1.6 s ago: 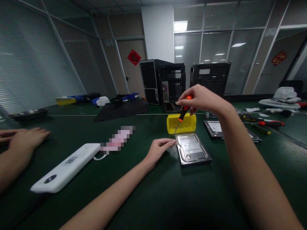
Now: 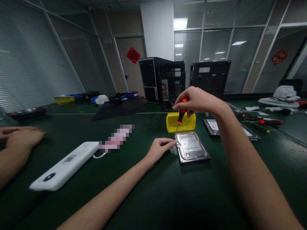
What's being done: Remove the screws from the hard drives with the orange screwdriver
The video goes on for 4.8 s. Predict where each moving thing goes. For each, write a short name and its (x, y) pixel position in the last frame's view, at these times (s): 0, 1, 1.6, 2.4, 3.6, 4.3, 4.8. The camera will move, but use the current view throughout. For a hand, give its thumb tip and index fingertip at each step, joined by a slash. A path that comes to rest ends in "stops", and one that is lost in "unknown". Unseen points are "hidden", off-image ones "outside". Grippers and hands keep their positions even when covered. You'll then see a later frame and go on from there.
orange and black screwdriver: (181, 117) (180, 119) (174, 120) (173, 120) (173, 117) (173, 118) (173, 121)
right hand: (176, 110)/(176, 110) (174, 113)/(174, 110) (171, 114)/(167, 102) (166, 114)/(164, 104) (165, 108)/(164, 99) (165, 110)/(164, 102) (166, 115)/(165, 109)

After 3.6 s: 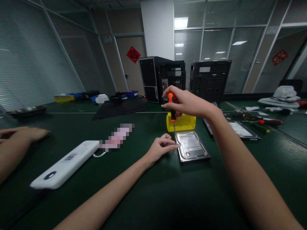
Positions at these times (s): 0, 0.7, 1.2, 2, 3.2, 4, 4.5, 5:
orange and black screwdriver: (173, 116) (173, 117) (173, 120) (177, 121) (177, 122) stops
left hand: (178, 147)/(179, 147) (178, 147)/(178, 146) (174, 140)/(178, 142) (175, 142)/(177, 142) stops
right hand: (166, 108)/(164, 99) (165, 109)/(164, 102) (166, 114)/(165, 109) (170, 114)/(173, 110) (169, 115)/(173, 111) stops

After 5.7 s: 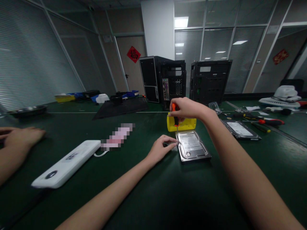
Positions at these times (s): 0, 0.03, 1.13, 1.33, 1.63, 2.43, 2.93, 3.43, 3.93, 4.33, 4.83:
left hand: (177, 143)/(179, 142) (177, 143)/(179, 142) (174, 139)/(178, 141) (175, 139)/(179, 142) (173, 135)/(179, 143) (174, 137)/(179, 142) (181, 148)/(180, 141) stops
right hand: (170, 117)/(173, 113) (170, 117)/(173, 113) (177, 120)/(174, 116) (172, 117)/(173, 116) (175, 116)/(168, 113) (168, 118)/(169, 117) (165, 114)/(168, 117) (170, 111)/(167, 112) (174, 112)/(165, 108) (175, 114)/(165, 112) (174, 115)/(166, 111)

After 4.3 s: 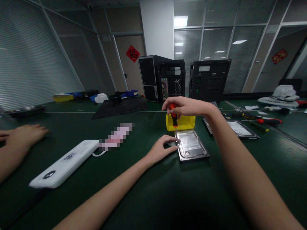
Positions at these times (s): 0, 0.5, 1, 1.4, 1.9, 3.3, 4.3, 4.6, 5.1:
right hand: (173, 114)/(164, 111) (172, 115)/(165, 111) (172, 115)/(165, 110) (170, 115)/(169, 113) (169, 112)/(164, 112) (171, 118)/(168, 116) (173, 119)/(171, 112) (179, 119)/(172, 116) (175, 114)/(168, 111)

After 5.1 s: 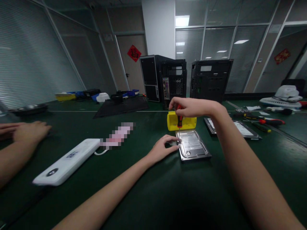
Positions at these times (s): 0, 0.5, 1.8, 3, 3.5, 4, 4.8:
right hand: (177, 114)/(170, 110) (177, 113)/(170, 105) (167, 114)/(170, 113) (171, 114)/(163, 108) (174, 117)/(163, 108) (173, 116)/(164, 110) (172, 116)/(163, 115)

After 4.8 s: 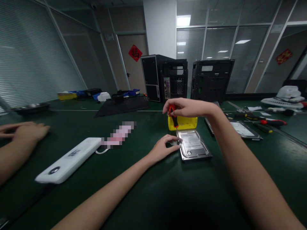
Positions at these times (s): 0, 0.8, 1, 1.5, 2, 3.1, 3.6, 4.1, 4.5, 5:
right hand: (173, 115)/(165, 114) (173, 116)/(168, 116) (175, 116)/(167, 114) (177, 118)/(166, 109) (173, 118)/(171, 115) (166, 120)/(175, 118) (179, 118)/(171, 114) (180, 118)/(171, 109) (170, 117)/(170, 113) (175, 114)/(172, 112)

